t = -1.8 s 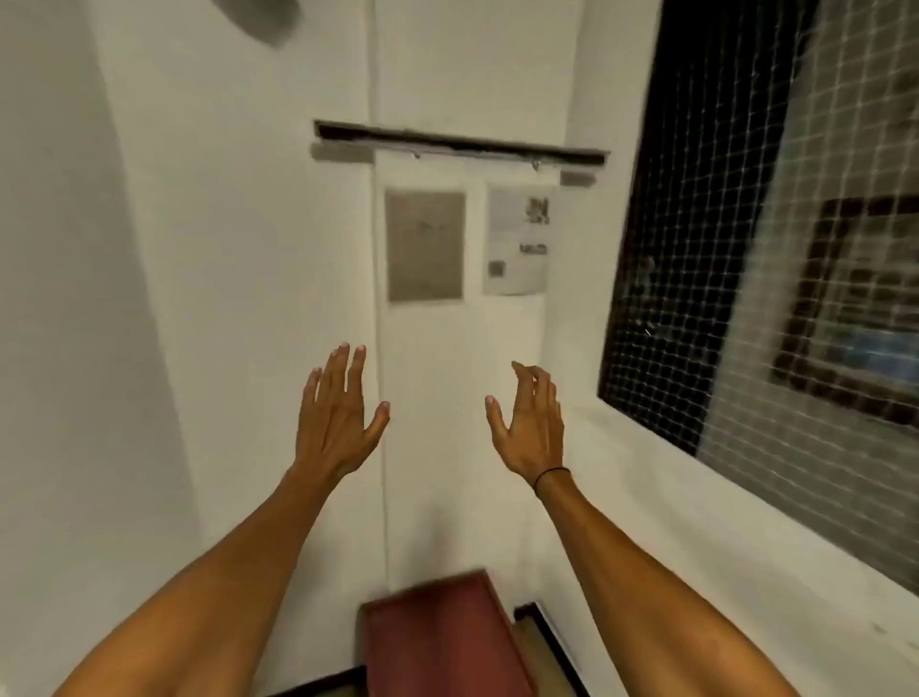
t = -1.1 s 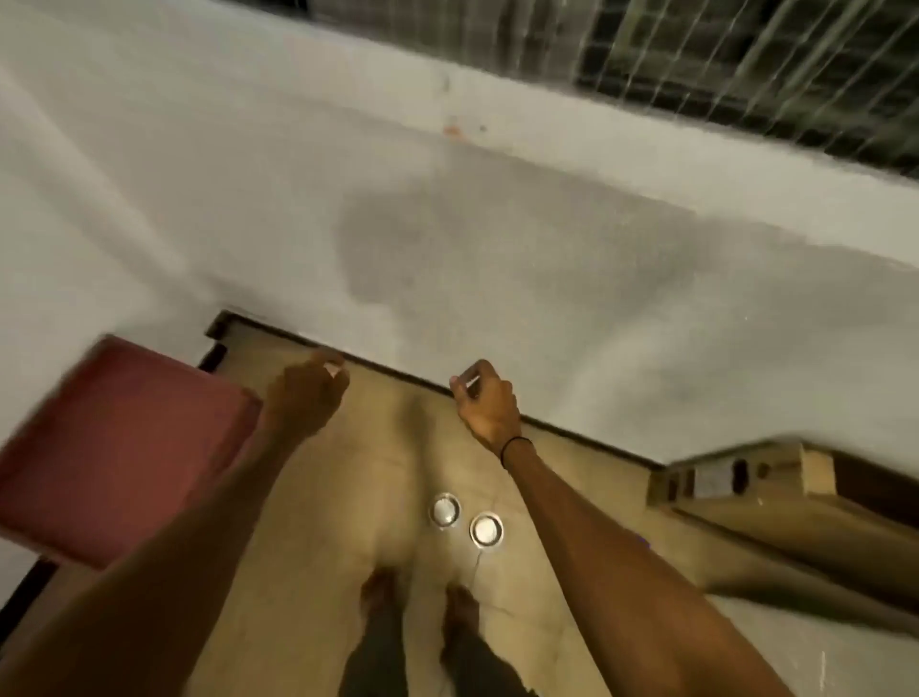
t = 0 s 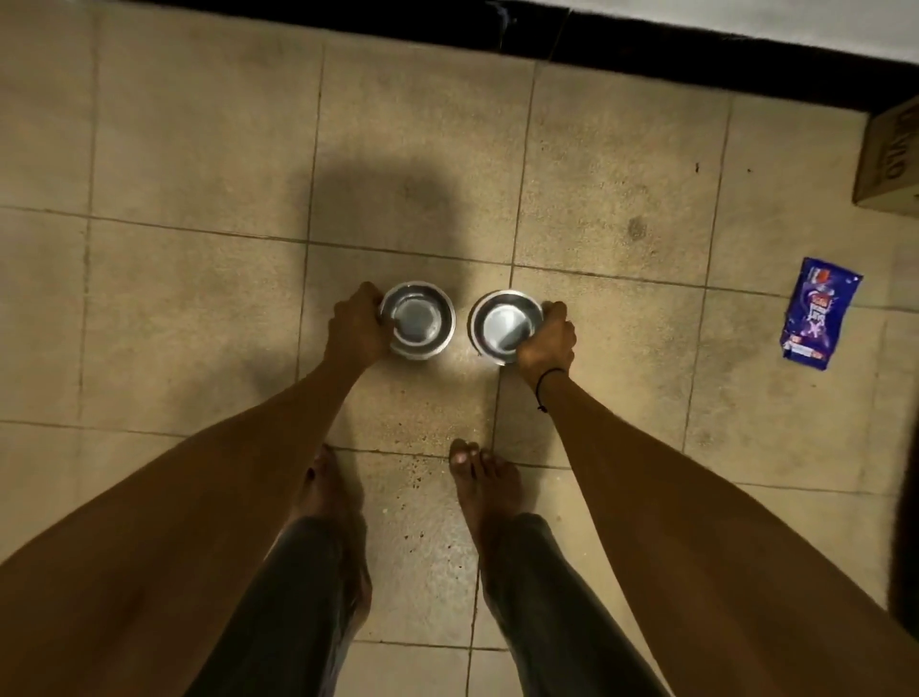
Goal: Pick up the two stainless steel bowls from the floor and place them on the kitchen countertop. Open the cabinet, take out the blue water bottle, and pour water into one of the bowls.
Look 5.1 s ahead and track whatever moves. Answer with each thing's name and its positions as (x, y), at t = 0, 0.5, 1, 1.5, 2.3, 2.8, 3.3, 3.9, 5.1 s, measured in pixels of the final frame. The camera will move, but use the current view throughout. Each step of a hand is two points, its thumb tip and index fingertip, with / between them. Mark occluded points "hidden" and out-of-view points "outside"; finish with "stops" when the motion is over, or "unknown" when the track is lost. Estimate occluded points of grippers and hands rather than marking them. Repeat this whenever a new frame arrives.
right hand: (531, 331)/(538, 312) outside unknown

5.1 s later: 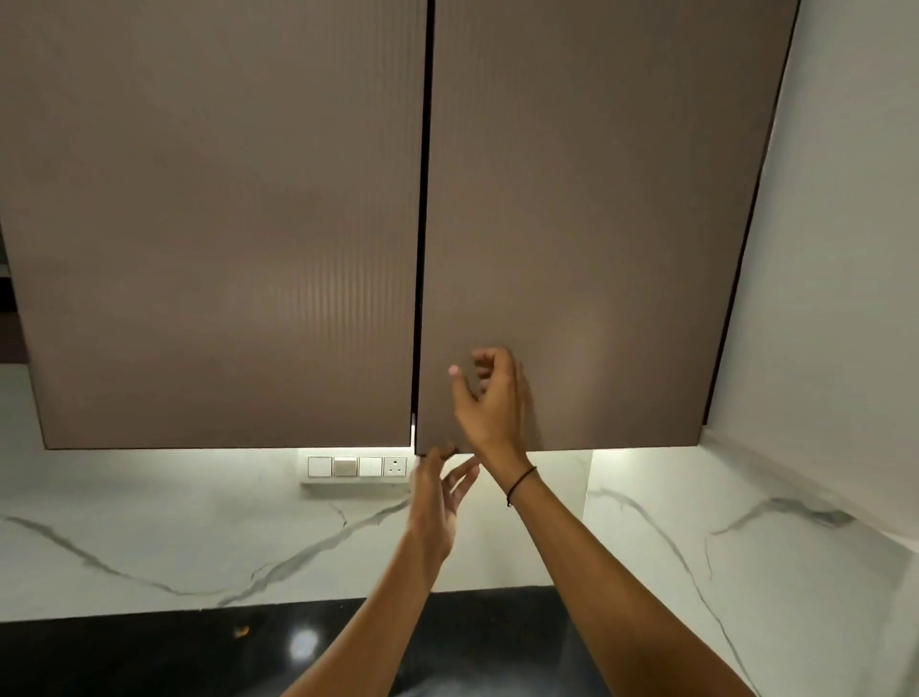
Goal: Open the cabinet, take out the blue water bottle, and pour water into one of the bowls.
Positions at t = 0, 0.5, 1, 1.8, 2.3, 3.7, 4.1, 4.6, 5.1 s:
brown cabinet door: (589, 230) (675, 220) outside outside outside (790, 270) stops
blue water bottle: hidden (497, 330) (497, 330) (497, 330) (497, 330) (498, 315) (520, 321) (522, 399) (486, 640)
left hand: (453, 451)/(458, 449) (538, 530)/(542, 528) outside/(897, 654) outside outside (519, 333)/(470, 296) (539, 349)/(497, 317) (546, 439)/(500, 398) (474, 597)/(474, 599)
right hand: (451, 369)/(473, 362) (539, 335)/(633, 224) outside outside outside (492, 278)/(525, 269) (498, 295)/(520, 282) (495, 384)/(519, 357) (454, 644)/(478, 599)

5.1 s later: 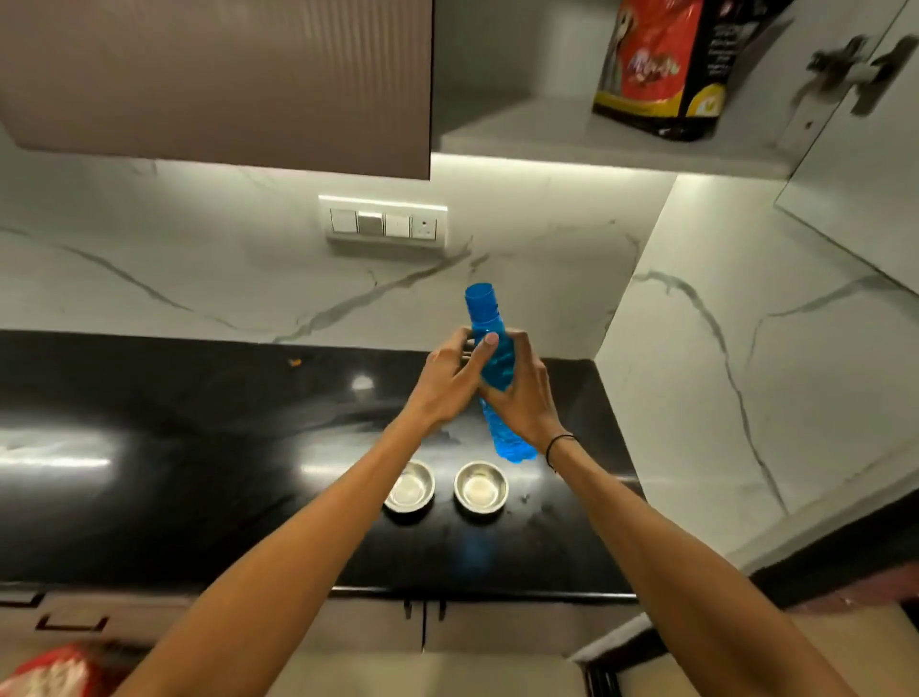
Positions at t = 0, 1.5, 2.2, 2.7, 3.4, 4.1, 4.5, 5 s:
blue water bottle: (498, 377) (488, 505) stops
left hand: (490, 340)/(491, 344) (425, 473)/(449, 481) (426, 477)/(449, 490) stops
right hand: (467, 377)/(495, 344) (458, 527)/(465, 483) stops

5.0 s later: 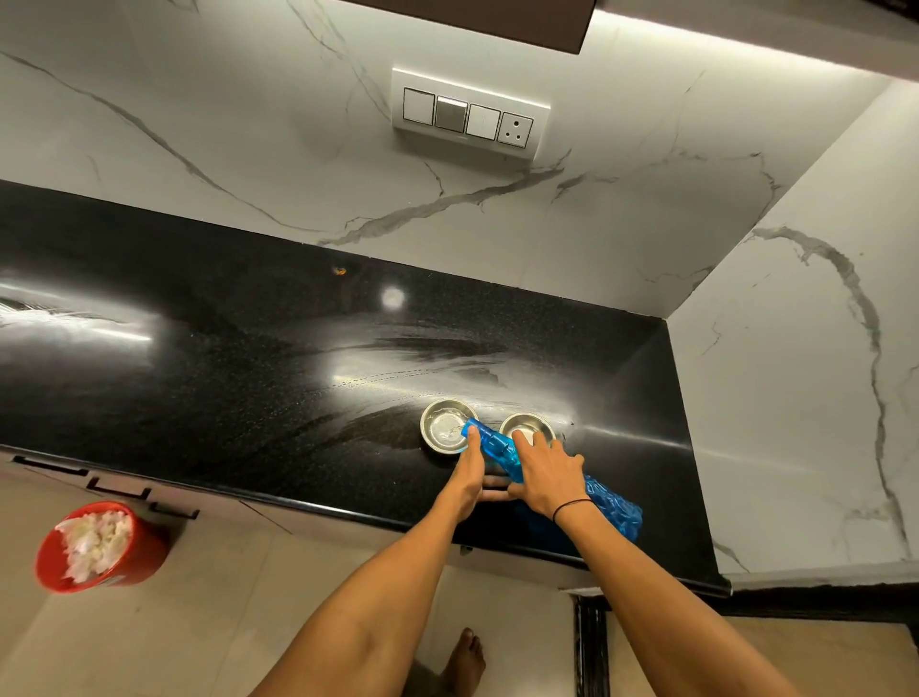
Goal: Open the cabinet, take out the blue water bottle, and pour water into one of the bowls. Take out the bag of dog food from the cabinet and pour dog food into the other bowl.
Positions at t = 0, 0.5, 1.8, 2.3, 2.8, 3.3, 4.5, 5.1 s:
blue water bottle: (553, 481) (551, 481) (872, 297) (779, 336) stops
red and black dog food bag: hidden hidden outside outside outside outside outside (749, 308)
left hand: (476, 427)/(501, 445) (476, 418)/(493, 429) (618, 386)/(620, 373) (631, 335)/(632, 329) (860, 181)/(856, 167) outside outside (788, 343)/(755, 266)
right hand: (510, 488)/(516, 444) (506, 486)/(515, 442) (667, 334)/(710, 324) (671, 326)/(713, 329) (902, 158)/outside outside outside (866, 325)/outside

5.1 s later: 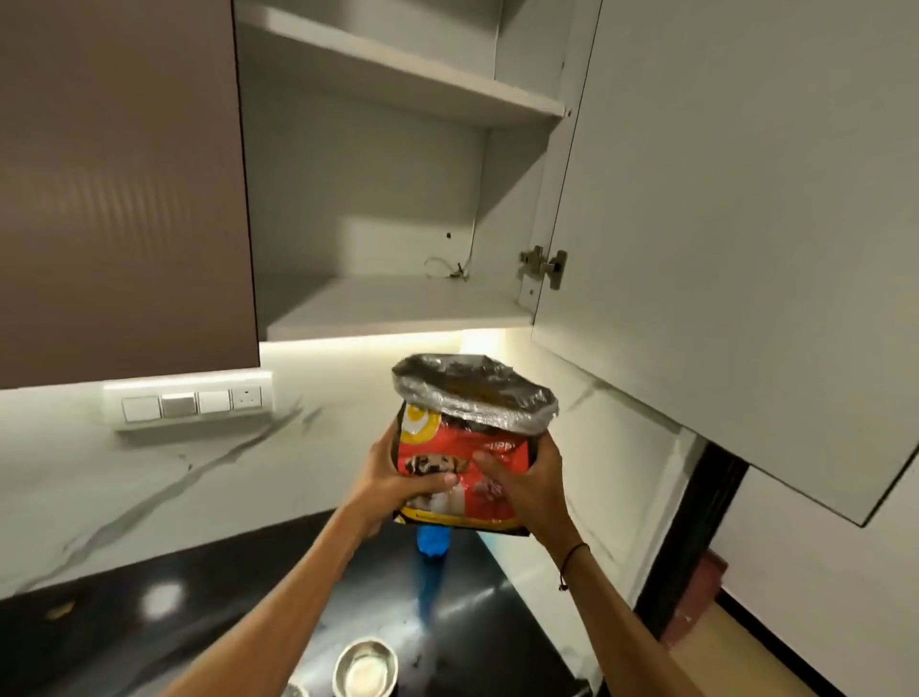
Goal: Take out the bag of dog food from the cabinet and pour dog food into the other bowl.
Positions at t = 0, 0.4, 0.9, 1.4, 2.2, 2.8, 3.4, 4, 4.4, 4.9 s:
red and black dog food bag: (468, 448) (466, 560) (472, 633) (466, 660) (456, 653) (453, 651) (456, 651) (456, 650) (455, 650) (451, 641)
left hand: (455, 478)/(429, 436) (456, 603)/(428, 553) (454, 655)/(427, 600) (440, 673)/(431, 636) (424, 653)/(437, 633) (407, 657)/(432, 638) (416, 662)/(437, 638) (412, 666)/(433, 641) (412, 664)/(435, 640) (412, 651)/(430, 630)
right hand: (476, 453)/(506, 418) (488, 561)/(498, 529) (496, 610)/(500, 594) (478, 634)/(489, 621) (457, 627)/(475, 613) (453, 639)/(468, 616) (453, 638)/(470, 618) (456, 639)/(467, 615) (457, 642)/(468, 616) (460, 623)/(475, 607)

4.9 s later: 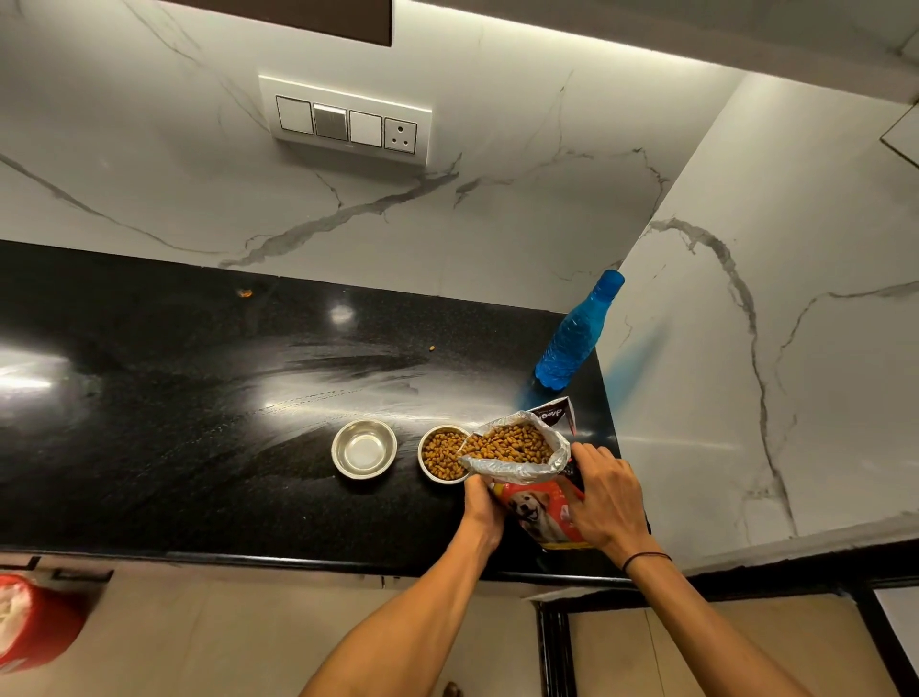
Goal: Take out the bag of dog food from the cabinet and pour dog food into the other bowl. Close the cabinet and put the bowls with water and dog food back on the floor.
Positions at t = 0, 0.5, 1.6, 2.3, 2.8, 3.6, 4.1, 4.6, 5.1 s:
red and black dog food bag: (531, 477) (570, 460) (585, 435) stops
left hand: (491, 467)/(515, 459) (545, 463)/(541, 427) (560, 390)/(550, 411) (470, 355)/(468, 361) (436, 350)/(433, 343) (460, 447)/(457, 439) (495, 351)/(496, 348) (912, 42)/(904, 66) unknown
right hand: (546, 477)/(569, 469) (590, 495)/(608, 465) (661, 447)/(657, 445) (560, 338)/(565, 340) (467, 381)/(467, 376) (491, 439)/(484, 441) (525, 357)/(522, 359) outside unknown

